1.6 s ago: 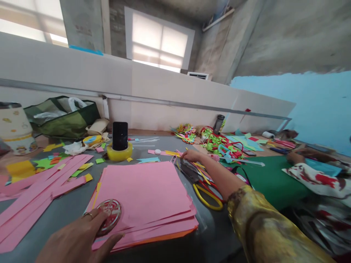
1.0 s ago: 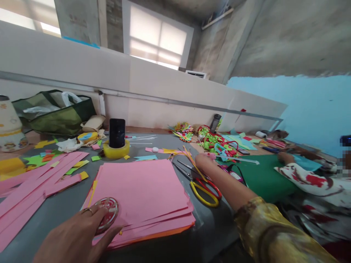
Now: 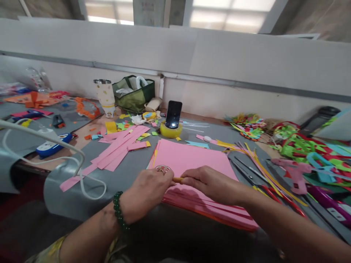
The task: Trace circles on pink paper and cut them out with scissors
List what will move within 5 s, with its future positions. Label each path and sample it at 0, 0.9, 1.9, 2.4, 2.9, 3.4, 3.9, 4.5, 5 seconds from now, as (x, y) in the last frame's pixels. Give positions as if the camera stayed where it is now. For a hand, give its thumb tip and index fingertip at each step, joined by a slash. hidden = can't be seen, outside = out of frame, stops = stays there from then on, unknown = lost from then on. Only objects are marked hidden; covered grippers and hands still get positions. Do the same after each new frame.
round red patterned metal compact: (163, 172) (161, 174) (161, 174) (164, 181) (159, 179) (161, 179) (162, 175) (162, 181) (162, 174)
yellow pen: (178, 180) (162, 145) (169, 152) (181, 197) (175, 182) (184, 172) (158, 154) (142, 168) (149, 151)
left hand: (171, 181)/(168, 182) (169, 195)/(167, 187) (167, 191)/(166, 187) (168, 175)/(165, 179) (172, 167)/(162, 176) (171, 170)/(160, 177) (177, 196)/(174, 189) (182, 200)/(181, 195) (178, 191)/(174, 183)
right hand: (184, 178)/(183, 187) (153, 138)/(157, 150) (159, 149)/(167, 159) (174, 188)/(174, 192) (161, 182)/(159, 182) (171, 171)/(178, 179) (147, 156)/(157, 161) (137, 176)/(149, 175) (143, 152)/(152, 154)

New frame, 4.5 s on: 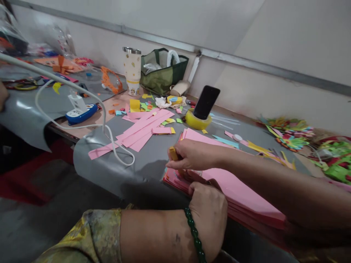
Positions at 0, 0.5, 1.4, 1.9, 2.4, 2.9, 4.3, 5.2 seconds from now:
round red patterned metal compact: (188, 175) (190, 168) (195, 168) (223, 176) (217, 182) stops
yellow pen: (175, 158) (179, 141) (205, 158) (239, 168) (232, 173) (230, 174) stops
left hand: (212, 201)/(208, 194) (210, 191)/(203, 180) (187, 179)/(185, 185) (191, 189)/(190, 191) (192, 192)/(189, 193) (193, 192)/(188, 195) (193, 192)/(187, 196) (199, 192)/(193, 194)
right hand: (168, 165)/(183, 168) (172, 140)/(184, 144) (190, 175)/(193, 160) (221, 182)/(224, 165) (218, 194)/(216, 172) (219, 195)/(215, 172) (224, 198)/(217, 176) (222, 199)/(215, 176)

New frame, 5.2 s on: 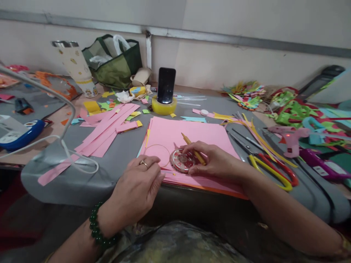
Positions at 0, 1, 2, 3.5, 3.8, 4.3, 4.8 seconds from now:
round red patterned metal compact: (183, 160) (184, 160) (193, 164) (184, 165) (184, 165) (187, 158) (208, 151)
yellow pen: (194, 149) (176, 140) (224, 186) (224, 157) (221, 168) (210, 143) (224, 141)
left hand: (164, 174)/(162, 178) (195, 182)/(192, 178) (197, 168)/(188, 171) (204, 158)/(188, 163) (203, 157)/(188, 164) (195, 152)/(186, 166) (172, 157)/(172, 167)
right hand: (189, 172)/(182, 154) (168, 134)/(175, 141) (209, 176)/(211, 185) (216, 149)/(219, 162) (210, 159)/(215, 172) (194, 161)/(198, 146) (207, 162)/(209, 145)

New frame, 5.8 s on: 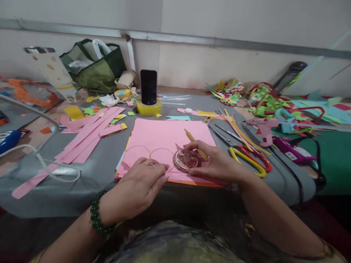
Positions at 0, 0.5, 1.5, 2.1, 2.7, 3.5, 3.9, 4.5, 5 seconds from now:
yellow pen: (196, 145) (198, 145) (198, 146) (198, 147) (198, 146) (217, 127) (186, 138) (179, 137) (218, 166)
left hand: (168, 177)/(171, 178) (167, 177)/(172, 176) (167, 178)/(174, 174) (168, 177)/(174, 172) (167, 176)/(174, 173) (198, 183)/(194, 179) (198, 184)/(193, 179) (198, 180)/(197, 178) (201, 169)/(192, 173)
right hand: (190, 171)/(185, 151) (194, 171)/(188, 153) (195, 172)/(189, 155) (196, 171)/(190, 155) (195, 172)/(190, 157) (227, 110)/(210, 126) (176, 136)/(186, 141) (172, 136)/(179, 140) (207, 158)/(212, 166)

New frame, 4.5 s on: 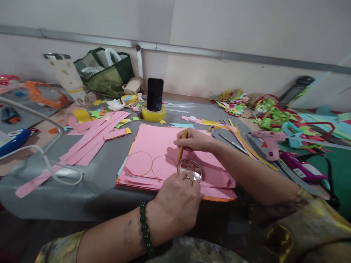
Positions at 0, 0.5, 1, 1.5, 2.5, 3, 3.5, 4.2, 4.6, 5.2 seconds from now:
round red patterned metal compact: (190, 170) (193, 169) (187, 171) (188, 172) (195, 176) (216, 154) (213, 172) (215, 173) (216, 174) (217, 176)
yellow pen: (182, 146) (221, 179) (195, 195) (199, 199) (208, 159) (238, 147) (227, 163) (228, 164) (230, 165) (326, 180)
left hand: (200, 193)/(198, 190) (204, 181)/(194, 184) (208, 165)/(193, 172) (209, 167)/(192, 174) (204, 175)/(194, 185) (172, 172)/(174, 175) (171, 182)/(172, 180) (198, 194)/(190, 200) (197, 194)/(192, 199) (189, 195)/(192, 191)
right hand: (174, 144)/(182, 148) (210, 170)/(215, 178) (187, 186)/(185, 190) (189, 188)/(188, 192) (196, 181)/(196, 163) (212, 162)/(218, 150) (214, 183)/(214, 164) (215, 186)/(214, 167) (215, 188)/(215, 164) (297, 176)/(313, 176)

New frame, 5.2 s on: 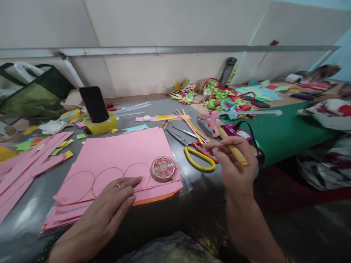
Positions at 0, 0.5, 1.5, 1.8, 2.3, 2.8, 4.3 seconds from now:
round red patterned metal compact: (163, 169) (163, 168) (176, 137) stops
yellow pen: (230, 144) (170, 154) hidden hidden (165, 158) (165, 161) (166, 162)
small white bottle cap: (146, 118) (146, 118) (147, 117) (149, 108) (160, 170) (161, 173) (161, 175)
left hand: (133, 201)/(140, 195) (133, 196)/(137, 200) (134, 195)/(136, 201) (129, 196)/(131, 204) (131, 198)/(131, 208) (132, 197)/(131, 208) (135, 196)/(137, 203)
right hand: (214, 147)/(223, 144) (160, 178)/(160, 158) (144, 113)/(146, 110) (147, 112)/(148, 106) (155, 176)/(157, 166) (158, 180)/(157, 169) (159, 183)/(159, 171)

